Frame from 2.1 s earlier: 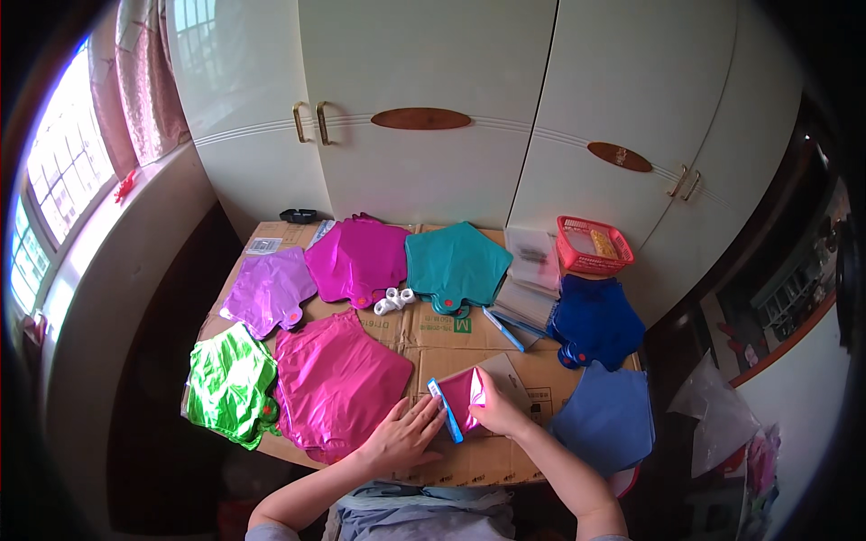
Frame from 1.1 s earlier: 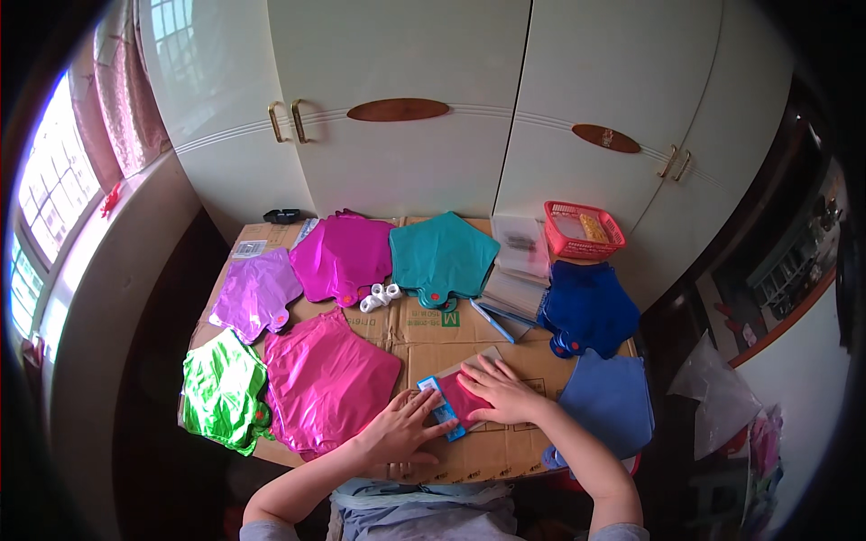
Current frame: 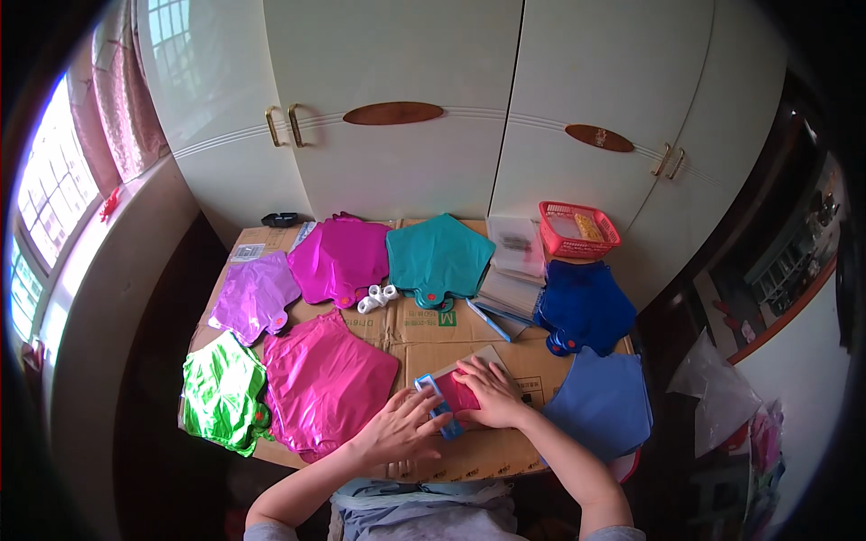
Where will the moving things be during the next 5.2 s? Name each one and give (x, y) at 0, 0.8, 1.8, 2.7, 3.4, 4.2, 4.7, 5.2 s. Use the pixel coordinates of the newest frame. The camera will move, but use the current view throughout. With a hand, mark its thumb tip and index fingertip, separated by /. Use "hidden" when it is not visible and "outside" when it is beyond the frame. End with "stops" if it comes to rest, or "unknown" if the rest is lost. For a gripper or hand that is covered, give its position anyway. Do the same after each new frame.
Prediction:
folded pink foil balloon: (457, 395) (457, 391) (462, 397) (350, 412) (426, 424) (438, 404) stops
backing card with blue barcode flap: (465, 385) (465, 384) (465, 391) (363, 406) (432, 413) (442, 397) stops
spare backing card with blue flap: hidden (469, 399) (468, 405) (461, 383) (479, 324) stops
left hand: (442, 450)/(448, 415) (429, 415)/(442, 407) (433, 418)/(446, 411) (335, 436)/(336, 431) (407, 454)/(421, 443) (426, 444)/(436, 424) stops
right hand: (457, 417)/(457, 375) (457, 413)/(456, 373) (479, 409)/(459, 380) (436, 436)/(447, 391) (495, 349)/(490, 335) (461, 425)/(429, 404) (456, 431)/(428, 409) (449, 428)/(427, 406)

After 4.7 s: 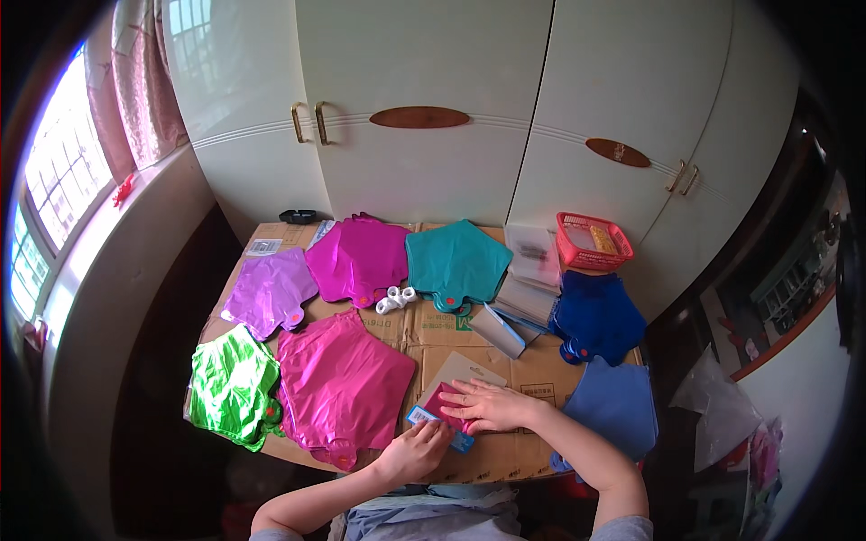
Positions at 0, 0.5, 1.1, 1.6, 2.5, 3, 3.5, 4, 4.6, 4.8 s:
small white ribbon roll: (399, 302) (399, 302) (397, 306) (432, 345) hidden hidden hidden hidden hidden hidden
left hand: (436, 452)/(451, 429) (436, 452)/(451, 430) (452, 484)/(468, 438) (455, 487)/(469, 441) (452, 473)/(468, 441) (440, 447)/(462, 432) (439, 446)/(459, 429) stops
right hand: (468, 434)/(441, 411) (461, 431)/(440, 408) (392, 313)/(399, 305) (437, 348)/(444, 347) (464, 392)/(458, 390) (456, 401)/(457, 391) (430, 393)/(413, 370) (527, 280)/(531, 259) (528, 288)/(528, 282) (532, 287)/(535, 280)

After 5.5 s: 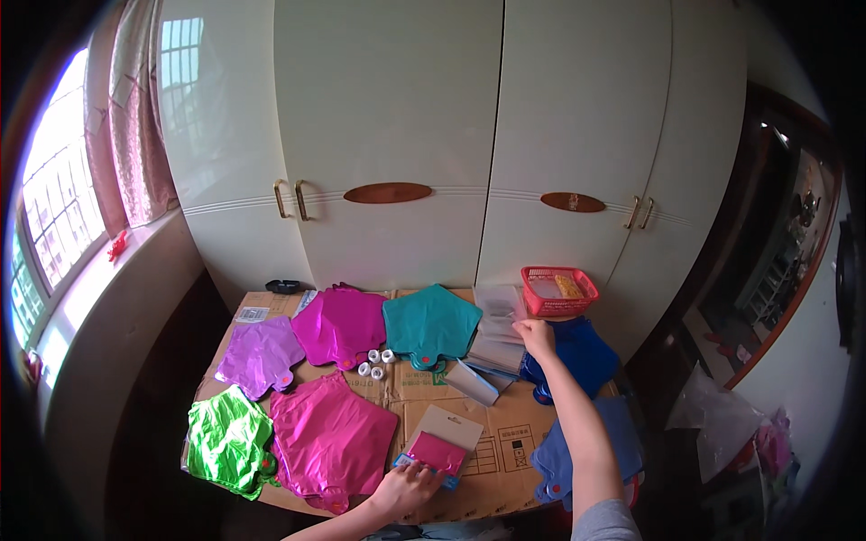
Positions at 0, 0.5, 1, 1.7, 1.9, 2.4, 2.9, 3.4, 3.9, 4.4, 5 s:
folded pink foil balloon: (437, 453) (428, 445) (431, 463) (442, 489) (439, 491) (439, 480) (444, 476) (450, 457) (451, 455) (449, 451) (443, 448)
backing card with blue barcode flap: (441, 444) (435, 435) (439, 452) (447, 479) (443, 481) (445, 470) (450, 466) (459, 450) (455, 445) (452, 437) (445, 433)
clear plastic bag: (502, 310) (506, 424) (511, 420) (493, 438) (478, 443) (470, 434) (472, 439) (469, 432) (456, 439) (453, 433) (446, 431)
left hand: (426, 489)/(442, 470) (420, 477)/(434, 463) (419, 496)/(437, 481) (420, 515)/(442, 508) (416, 517)/(440, 511) (427, 510)/(447, 500) (433, 507)/(453, 495) (444, 491)/(462, 480) (447, 497)/(458, 475) (413, 467)/(405, 447) (411, 467)/(414, 471)
right hand: (513, 324)/(517, 326) (485, 448)/(498, 434) (501, 447)/(502, 439) (469, 454)/(473, 455) (459, 466)/(464, 467) (455, 467)/(457, 471) (461, 463)/(463, 464) (460, 459)/(463, 454) (468, 485)/(460, 469) (473, 478)/(462, 466) (469, 474)/(457, 465)

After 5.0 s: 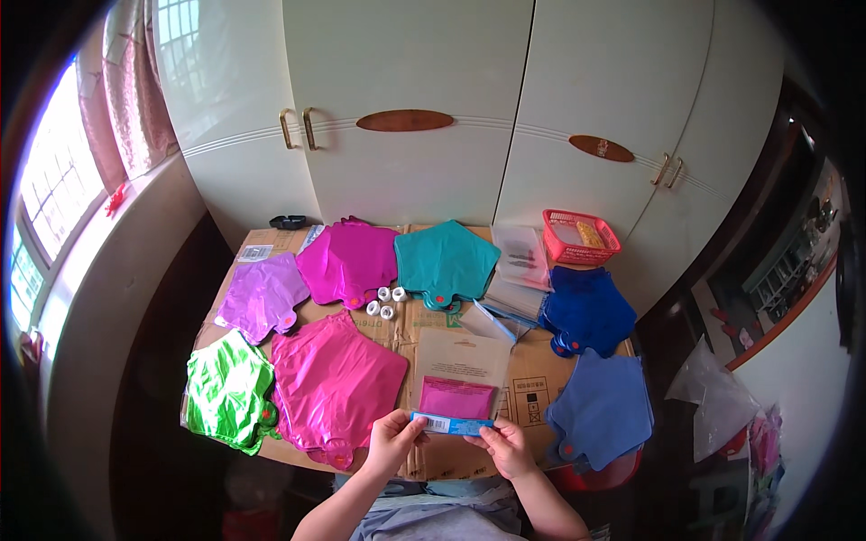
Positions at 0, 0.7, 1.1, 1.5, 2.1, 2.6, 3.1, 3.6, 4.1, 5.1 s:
folded pink foil balloon: (457, 398) (454, 389) (452, 391) (447, 398) (442, 425) (439, 437) (432, 442) (432, 421) (451, 417) (453, 403)
backing card with blue barcode flap: (460, 381) (457, 373) (455, 375) (454, 380) (455, 413) (454, 427) (450, 432) (446, 409) (454, 403) (449, 392)
clear plastic bag: (461, 379) (457, 370) (455, 372) (456, 377) (458, 411) (456, 425) (453, 431) (448, 407) (454, 403) (449, 392)
left hand: (422, 417)/(424, 421) (427, 414)/(427, 411) (429, 423)/(426, 416) (436, 426)/(425, 407) (415, 445)/(416, 427) (410, 450)/(414, 429) (408, 453)/(415, 427) (409, 440)/(405, 418) (409, 384)/(397, 361) (441, 433)/(441, 402)
right hand: (483, 429)/(471, 418) (481, 420)/(475, 416) (471, 430)/(481, 406) (456, 437)/(473, 421) (505, 389)/(500, 381) (507, 409)/(497, 412) (512, 432)/(500, 426) (494, 390)/(489, 387) (471, 364)/(467, 363) (477, 393)/(475, 385)

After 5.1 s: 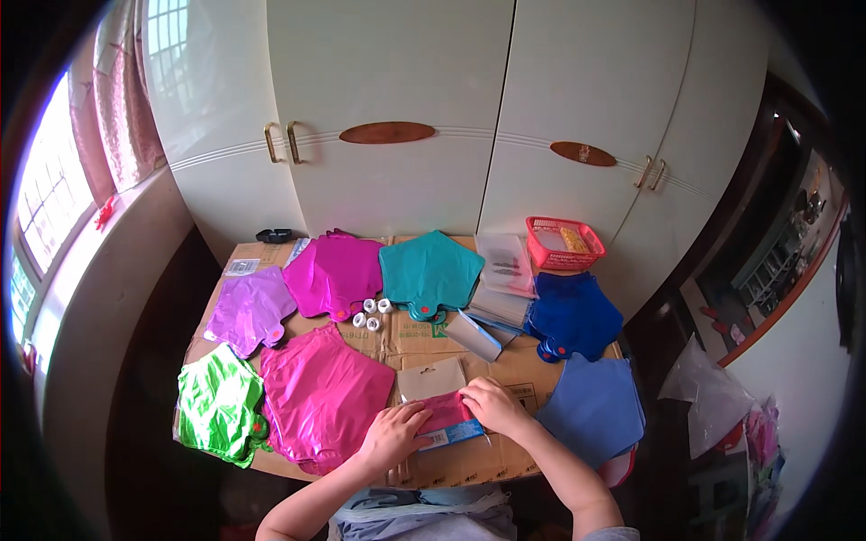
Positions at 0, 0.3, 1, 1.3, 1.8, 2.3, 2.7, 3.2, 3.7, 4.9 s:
thin translucent straw: hidden hidden hidden (512, 303) (468, 449) (456, 459) (474, 410) (473, 405) (472, 400) (472, 397)
left hand: (431, 441)/(429, 411) (432, 444)/(430, 415) (433, 449)/(432, 417) (434, 446)/(433, 420) (430, 450)/(431, 439) (430, 448)/(429, 439) (429, 455)/(432, 447) (428, 456)/(449, 436) (430, 461)/(448, 438) (475, 457)/(470, 453)
right hand: (465, 401)/(463, 393) (459, 402)/(459, 394) (512, 316)/(512, 316) (520, 317)/(519, 317) (489, 471)/(486, 469) (470, 483)/(469, 482) (477, 455)/(480, 448) (481, 459)/(477, 438) (478, 443)/(476, 438) (492, 439)/(474, 434)

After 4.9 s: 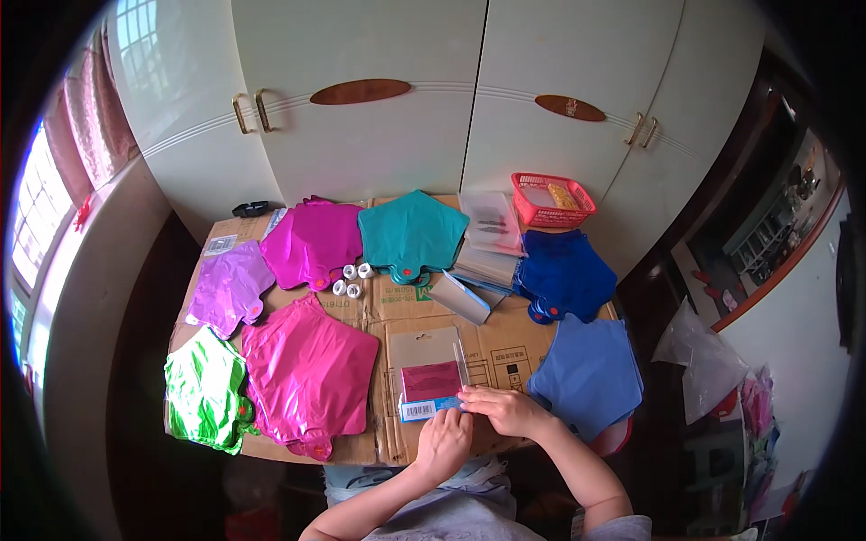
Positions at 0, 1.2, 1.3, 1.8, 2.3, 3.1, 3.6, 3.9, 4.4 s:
folded pink foil balloon: (432, 381) (430, 383) (430, 383) (433, 384) (433, 384) (437, 388) (689, 379) hidden hidden
backing card with blue barcode flap: (429, 373) (429, 375) (429, 375) (432, 375) (432, 375) (437, 376) (698, 372) hidden hidden
clear plastic bag: (430, 373) (430, 375) (430, 375) (433, 375) (433, 375) (437, 374) (701, 371) hidden hidden
thin adhesive liner strip: hidden hidden hidden hidden hidden hidden (374, 434) (377, 426) (286, 470)
left hand: (469, 428)/(463, 423) (340, 414)/(330, 411) (392, 451)/(380, 423) (399, 421)/(395, 419) (407, 411)/(387, 405) (393, 406)/(401, 413) (370, 404)/(378, 396) (367, 407)/(381, 410) (274, 481)/(274, 479)
right hand: (485, 408)/(465, 404) (466, 426)/(464, 410) (466, 425)/(463, 411) (466, 415)/(470, 411) (463, 412)/(469, 384) (477, 409)/(470, 418) (684, 405)/(687, 399) (601, 420)/(611, 412) (662, 381)/(668, 371)

